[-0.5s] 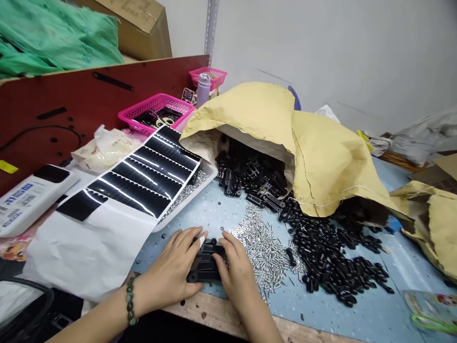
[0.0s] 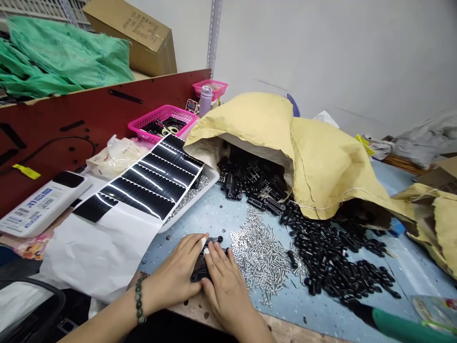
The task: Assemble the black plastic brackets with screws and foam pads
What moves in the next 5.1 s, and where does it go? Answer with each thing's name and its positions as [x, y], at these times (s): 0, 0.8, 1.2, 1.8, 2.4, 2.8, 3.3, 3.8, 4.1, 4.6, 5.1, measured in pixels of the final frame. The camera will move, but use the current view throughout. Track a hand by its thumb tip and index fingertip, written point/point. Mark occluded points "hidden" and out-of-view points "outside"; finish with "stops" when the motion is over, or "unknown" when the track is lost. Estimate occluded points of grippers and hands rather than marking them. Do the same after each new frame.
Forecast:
bunch of black plastic brackets: [204, 262] [183, 270] [194, 264] [202, 257] [200, 259] [193, 253] stops
left hand: [194, 275]/[212, 242] [179, 245]/[192, 259] [200, 284]/[202, 241] [201, 277]/[199, 228] [204, 242]/[200, 234] [183, 251]/[206, 225] [186, 279]/[194, 251] [178, 302]/[191, 283] [174, 303]/[192, 284] [179, 309]/[193, 285] [178, 300]/[190, 269]
right hand: [205, 277]/[201, 250] [205, 234]/[210, 253] [206, 232]/[205, 246] [219, 247]/[213, 236] [212, 234]/[203, 231] [193, 243]/[183, 235] [216, 257]/[215, 260] [201, 269]/[199, 275] [202, 268]/[199, 275] [193, 284]/[195, 260] [207, 258]/[206, 252]

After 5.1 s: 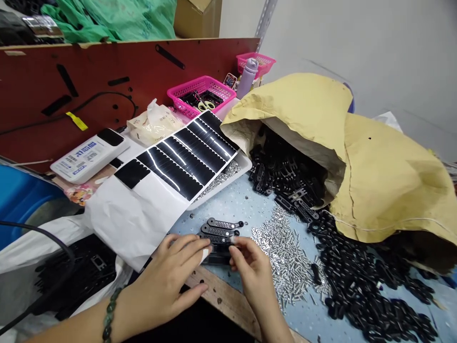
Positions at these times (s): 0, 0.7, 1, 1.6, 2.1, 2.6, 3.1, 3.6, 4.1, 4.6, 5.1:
white backing sheet with black foam pads: [163, 182] [163, 182] [160, 181] [160, 188] [164, 184] [160, 173] stops
strip of black foam pads: [132, 173] [132, 173] [132, 173] [123, 179] [121, 170] [157, 201] [203, 239] [185, 269] [189, 265] [192, 261] [194, 257]
left hand: [199, 279]/[214, 252] [204, 274]/[221, 257] [122, 194]/[98, 162] [129, 190]/[142, 181] [132, 175]/[131, 163] [168, 196]/[181, 186] [197, 243]/[212, 226] [164, 266]/[202, 244] [178, 256]/[207, 240] [192, 249]/[209, 230] [188, 250]/[212, 233]
right hand: [232, 247]/[231, 240] [229, 244]/[233, 242] [215, 235]/[221, 225] [134, 173]/[130, 173] [172, 148]/[169, 164] [179, 213]/[189, 180] [216, 244]/[215, 224] [218, 237]/[216, 239] [221, 236]/[225, 232] [224, 230]/[219, 232] [224, 228]/[221, 228]

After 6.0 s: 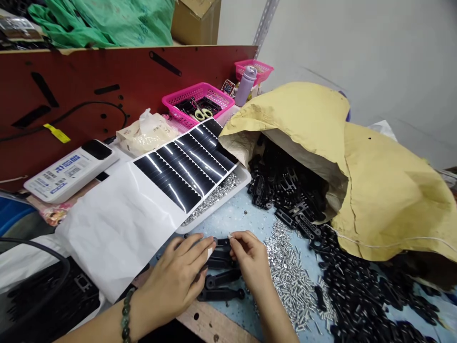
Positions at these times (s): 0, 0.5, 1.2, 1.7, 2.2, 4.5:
left hand: [200, 265]/[219, 245] [202, 266]/[219, 247] [207, 281]/[224, 255] [170, 257]/[182, 213] [199, 242]/[213, 216] [239, 286]/[243, 259]
right hand: [232, 237]/[227, 240] [230, 237]/[227, 242] [229, 246]/[232, 226] [227, 236]/[224, 242] [221, 216]/[215, 210] [283, 227]/[282, 219]

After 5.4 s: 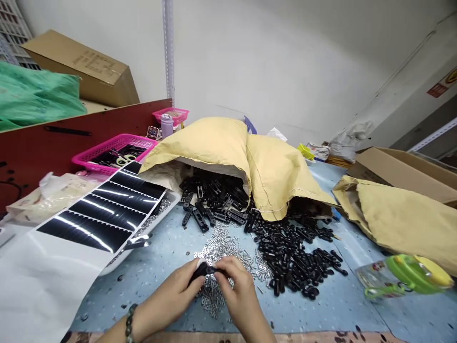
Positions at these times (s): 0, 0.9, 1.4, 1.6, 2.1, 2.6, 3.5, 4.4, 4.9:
black plastic bracket arm 1: [201, 272] [137, 308] [119, 336] [122, 333] [172, 268] [195, 250] [186, 252] [182, 252] [177, 264]
left hand: [207, 274]/[208, 274] [153, 296]/[153, 296] [147, 298]/[145, 302] [148, 296]/[144, 303] [178, 257]/[181, 256] [195, 249]/[194, 247] [186, 249]/[186, 254] [182, 245]/[186, 254] [177, 257]/[181, 263]
right hand: [221, 270]/[214, 267] [205, 236]/[196, 233] [191, 279]/[190, 274] [195, 282]/[193, 278] [194, 270]/[188, 269] [231, 259]/[231, 264] [200, 252]/[193, 245] [194, 256]/[190, 256] [208, 229]/[207, 225]

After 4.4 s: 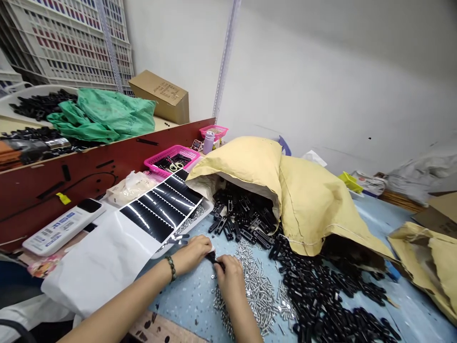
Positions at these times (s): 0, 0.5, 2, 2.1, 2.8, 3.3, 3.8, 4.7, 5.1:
black plastic bracket arm 1: [212, 257] [207, 267] hidden [199, 276] stops
black plastic bracket arm 2: hidden hidden [231, 249] [229, 248] [196, 249] [206, 254] [225, 248] [203, 270] [212, 257]
left hand: [211, 251]/[212, 260] [206, 261]/[208, 268] [235, 253]/[234, 253] [233, 252]/[232, 252] [204, 253]/[207, 251] [211, 259]/[211, 249] [230, 253]/[228, 255] [200, 274]/[197, 277] [211, 256]/[211, 263]
right hand: [218, 265]/[215, 264] [234, 242]/[234, 238] [256, 248]/[250, 252] [253, 246]/[247, 249] [180, 334]/[170, 319] [285, 257]/[279, 247] [242, 255]/[236, 254] [224, 276]/[221, 275] [215, 274]/[220, 268]

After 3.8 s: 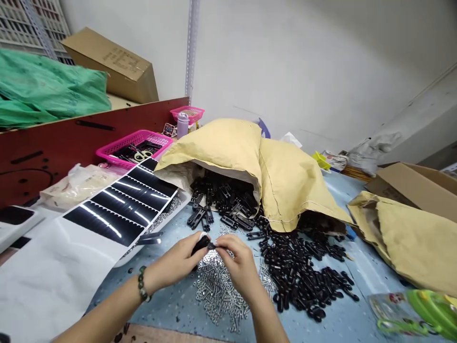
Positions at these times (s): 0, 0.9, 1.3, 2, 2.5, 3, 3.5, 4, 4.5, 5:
black plastic bracket arm 2: [202, 245] [180, 271] [190, 254] [190, 267] stops
black plastic bracket arm 3: hidden hidden hidden hidden [200, 228] [213, 236] [207, 241] [190, 232] [199, 253] [196, 253]
left hand: [209, 247]/[207, 249] [178, 273]/[175, 277] [189, 253]/[190, 259] [185, 263]/[187, 267] [208, 222]/[210, 222] [220, 240]/[216, 242] [213, 249]/[211, 248] [195, 232]/[196, 232] [197, 249]/[199, 255] [194, 237]/[202, 228]
right hand: [222, 247]/[216, 247] [207, 269]/[203, 268] [197, 269]/[201, 262] [205, 243]/[207, 235] [245, 240]/[240, 234] [239, 240]/[234, 239] [218, 246]/[214, 244] [199, 253]/[199, 253] [209, 257]/[203, 255] [205, 236]/[202, 228]

